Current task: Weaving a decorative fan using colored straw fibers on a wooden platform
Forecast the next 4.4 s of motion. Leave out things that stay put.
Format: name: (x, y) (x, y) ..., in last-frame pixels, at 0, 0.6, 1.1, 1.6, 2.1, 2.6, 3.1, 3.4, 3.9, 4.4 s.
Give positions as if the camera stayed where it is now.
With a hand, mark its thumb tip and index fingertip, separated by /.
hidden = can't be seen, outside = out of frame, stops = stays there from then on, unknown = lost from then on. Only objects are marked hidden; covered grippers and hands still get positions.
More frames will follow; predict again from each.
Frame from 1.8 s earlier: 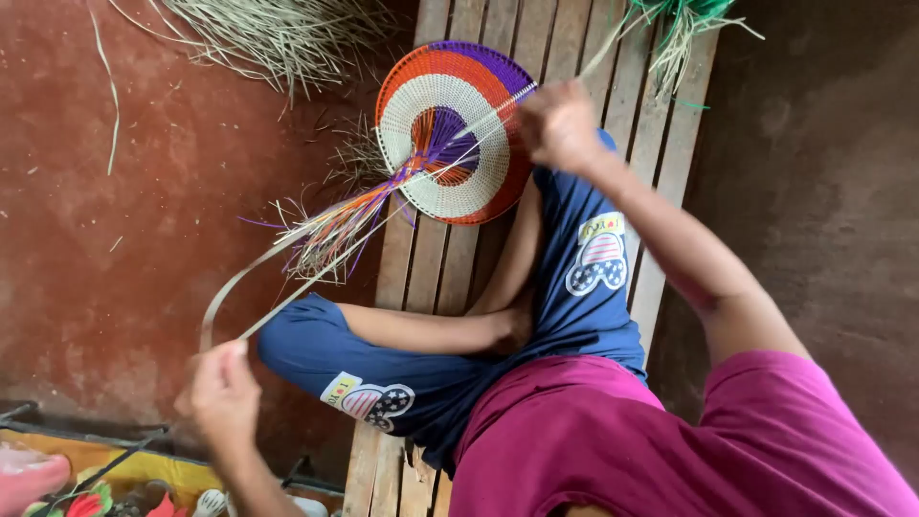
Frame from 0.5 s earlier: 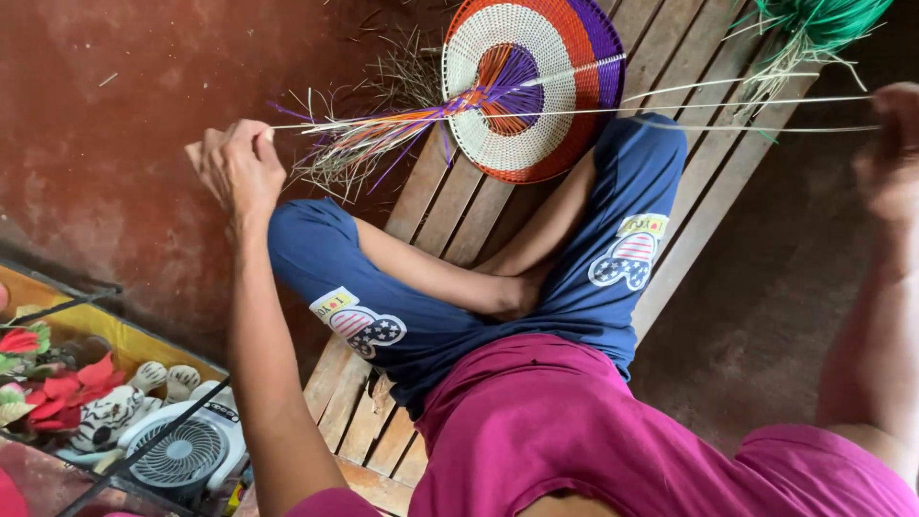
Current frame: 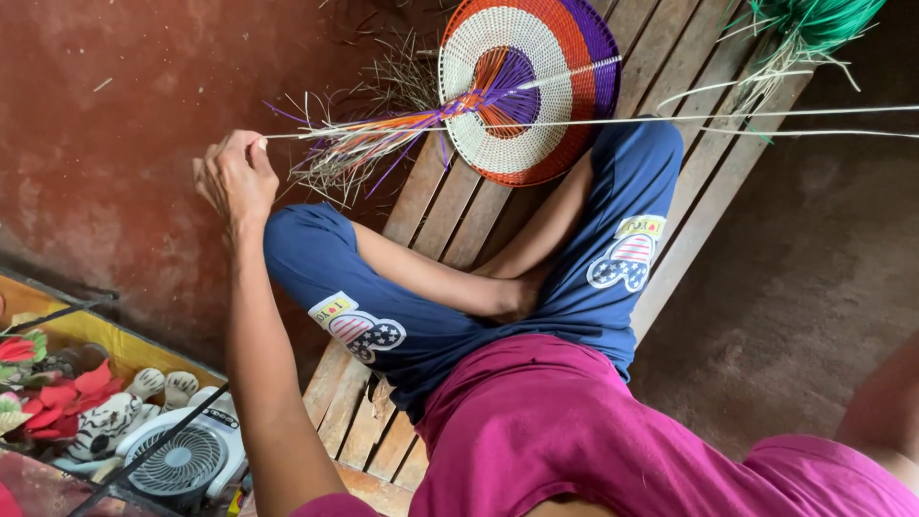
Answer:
long pale straw strand: (603, 122) (604, 179) (596, 199) (601, 200) (588, 212) (395, 189) (665, 209) (630, 217) (638, 219) (643, 217)
left hand: (259, 148)/(260, 146) (409, 186)/(419, 194) (450, 230)/(449, 230) (460, 233)/(458, 212) (454, 243)/(457, 256) outside (441, 219)/(450, 225) (465, 237)/(474, 235) (468, 243)/(473, 229) (445, 191)/(453, 195)

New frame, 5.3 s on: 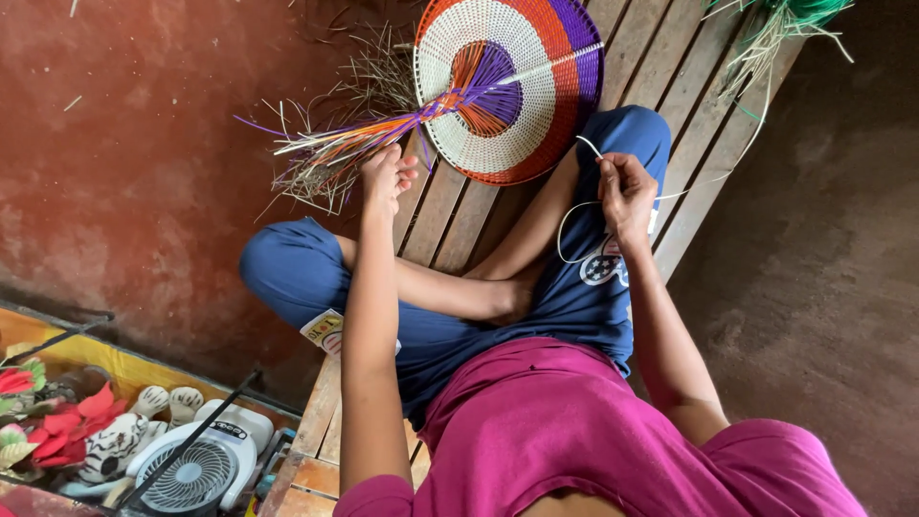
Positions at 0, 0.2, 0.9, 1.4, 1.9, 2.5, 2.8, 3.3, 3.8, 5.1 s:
round orange, white and purple woven fan: (497, 85) (497, 85) (468, 86) (403, 166) (420, 168) (441, 175) (437, 175) (437, 176) (439, 174) (438, 222)
long pale straw strand: (653, 198) (653, 199) (659, 195) (598, 190) (611, 165) (602, 135) (598, 124) (598, 126) (598, 125) (647, 134)
left hand: (396, 146)/(396, 145) (406, 135)/(408, 140) (362, 114)/(362, 104) (334, 105)/(262, 86) (368, 65)/(322, 71) (393, 86)/(371, 75) (352, 84)/(321, 70) (324, 215)/(292, 177) (358, 238)/(304, 214) (333, 170)/(344, 152)
right hand: (606, 160)/(598, 160) (606, 159)/(598, 159) (605, 158)/(598, 156) (629, 143)/(625, 143) (650, 126)/(648, 117) (417, 133)/(408, 102) (396, 132)/(389, 107) (395, 127)/(393, 114) (398, 124)/(400, 118) outside

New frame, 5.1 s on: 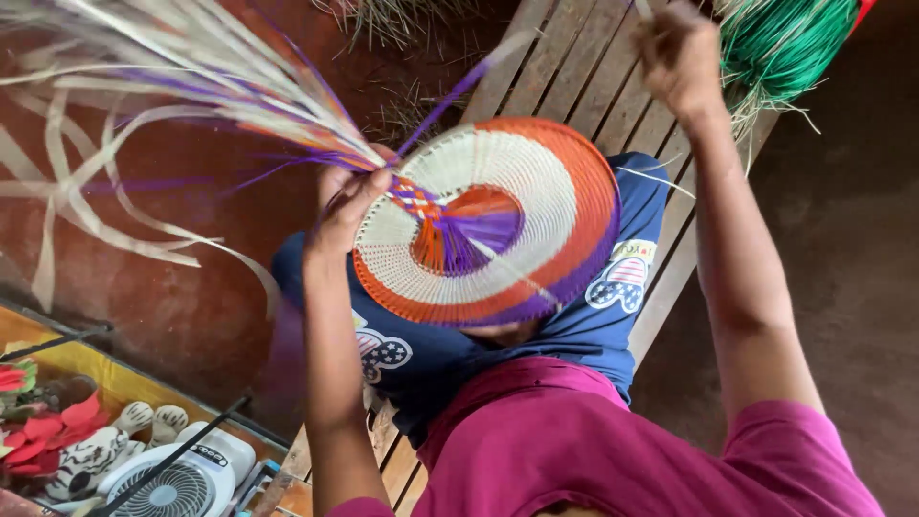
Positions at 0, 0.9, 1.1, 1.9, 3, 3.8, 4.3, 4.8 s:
round orange, white and purple woven fan: (477, 225) (493, 268) (498, 267) (525, 253) (550, 258) (569, 259) stops
long pale straw strand: (653, 178) (630, 169) (635, 171) (647, 173) (694, 177) (709, 191) (718, 195) (701, 180)
left hand: (391, 174)/(399, 163) (410, 116)/(414, 129) (297, 30)/(321, 52) (520, 178)/(521, 167) (562, 178)/(554, 194) (574, 186)/(566, 193) (571, 188)/(556, 204) (571, 189)/(569, 194)
right hand: (647, 42)/(642, 46) (471, 187)/(474, 185) (480, 183)/(480, 182) (537, 160)/(537, 161) (564, 253)/(565, 244) (574, 145)/(578, 148) (600, 157)/(596, 168) (598, 226)/(588, 213)

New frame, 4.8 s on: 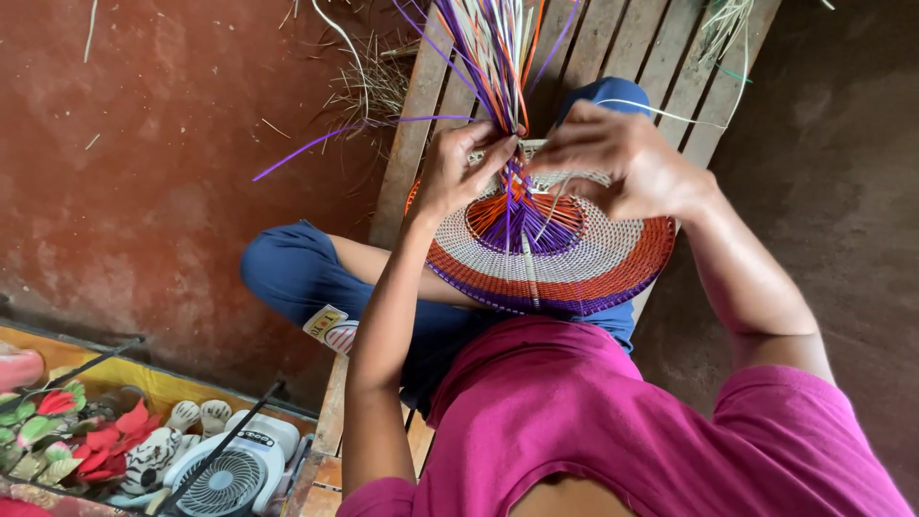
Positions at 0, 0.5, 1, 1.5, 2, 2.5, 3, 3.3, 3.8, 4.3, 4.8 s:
round orange, white and purple woven fan: (531, 227) (536, 230) (543, 233) (539, 235) (541, 228) (504, 196) (493, 196) (493, 195) (494, 200) (489, 204) (483, 206)
long pale straw strand: (653, 111) (665, 112) (658, 110) (651, 109) (612, 130) (635, 106) (621, 105) (622, 104) (627, 109) (631, 114) (630, 152)
left hand: (516, 144)/(519, 147) (518, 150)/(516, 154) (523, 155)/(532, 155) (516, 158)/(521, 165) (528, 137)/(510, 156) (497, 115)/(503, 101) (482, 114)/(483, 115) (480, 116)/(485, 107) (477, 117)/(471, 131) (459, 116)/(481, 121) (468, 120)/(477, 123)
right hand: (548, 184)/(532, 172) (524, 131)/(526, 132) (543, 129)/(541, 136) (541, 140)/(537, 146) (595, 130)/(545, 127) (526, 97)/(489, 83) (492, 106)/(478, 102) (475, 112)/(468, 103) (477, 116)/(482, 110) (516, 186)/(520, 190) (476, 91)/(454, 84)

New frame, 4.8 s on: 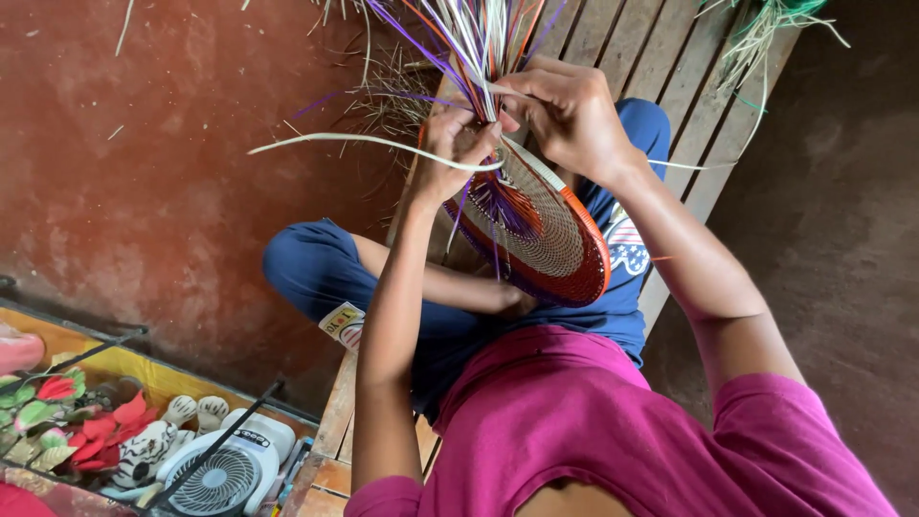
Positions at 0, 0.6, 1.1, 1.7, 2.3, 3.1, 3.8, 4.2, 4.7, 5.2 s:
round orange, white and purple woven fan: (511, 210) (504, 210) (500, 221) (491, 231) (481, 231) (484, 232) (469, 240) (455, 248) (453, 251) (473, 242)
long pale straw strand: (661, 164) (638, 159) (622, 156) (607, 149) (592, 141) (594, 142) (590, 146) (603, 182) (585, 177) (607, 162)
left hand: (502, 126)/(509, 130) (478, 133)/(483, 133) (460, 142)/(454, 155) (445, 145)/(449, 143) (434, 149)/(439, 148) (431, 149)/(439, 140) (402, 152)/(421, 153) (405, 167)/(431, 139) (412, 158)/(445, 132) (443, 161)/(458, 158)
right hand: (514, 98)/(494, 90) (479, 115)/(485, 114) (475, 115)/(479, 115) (451, 131)/(420, 119) (413, 125)/(428, 129) (414, 129)/(422, 137) (460, 205)/(460, 199) (465, 217)/(462, 194) (455, 255)/(439, 258) (426, 146)/(431, 144)

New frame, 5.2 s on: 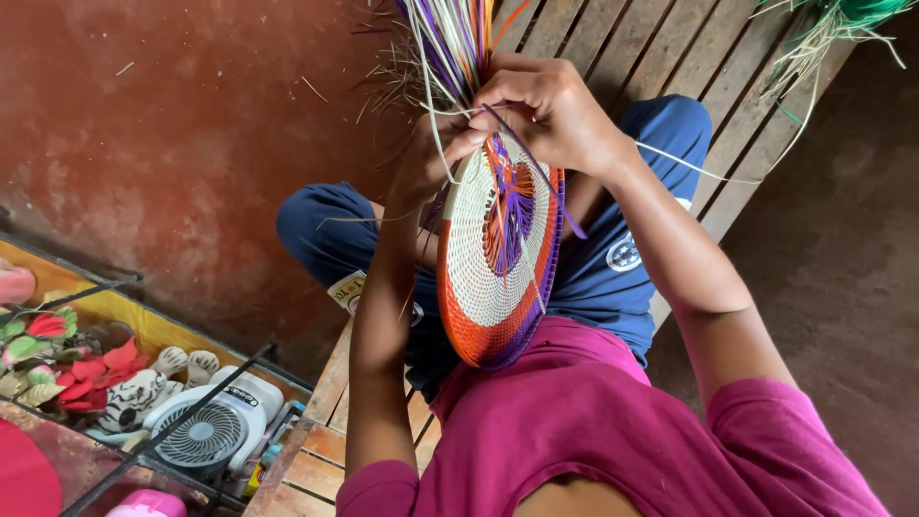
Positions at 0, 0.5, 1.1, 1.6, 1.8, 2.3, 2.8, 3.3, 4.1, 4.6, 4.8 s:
round orange, white and purple woven fan: (505, 223) (501, 222) (501, 210) (498, 214) (501, 206) (505, 206) (502, 205) (503, 204) (502, 210) (499, 205) (490, 214)
long pale straw strand: (663, 155) (656, 135) (665, 142) (658, 161) (660, 161) (657, 163) (656, 158) (657, 156) (648, 157) (660, 152) (710, 223)
left hand: (484, 134)/(499, 133) (480, 125)/(506, 124) (497, 157)/(500, 137) (486, 130)/(475, 133) (479, 131)/(485, 123) (479, 125)/(480, 139) (473, 121)/(456, 144) (475, 124)/(466, 145) (481, 130)/(475, 147) (468, 128)/(481, 118) (475, 134)/(486, 129)
right hand: (472, 115)/(478, 114) (511, 171)/(496, 183) (478, 128)/(461, 116) (481, 182)/(463, 190) (498, 105)/(485, 97) (486, 95)/(473, 84) (489, 99)/(510, 115) (521, 118)/(525, 147) (499, 131)/(478, 120) (504, 151)/(489, 132) (513, 127)/(503, 123)

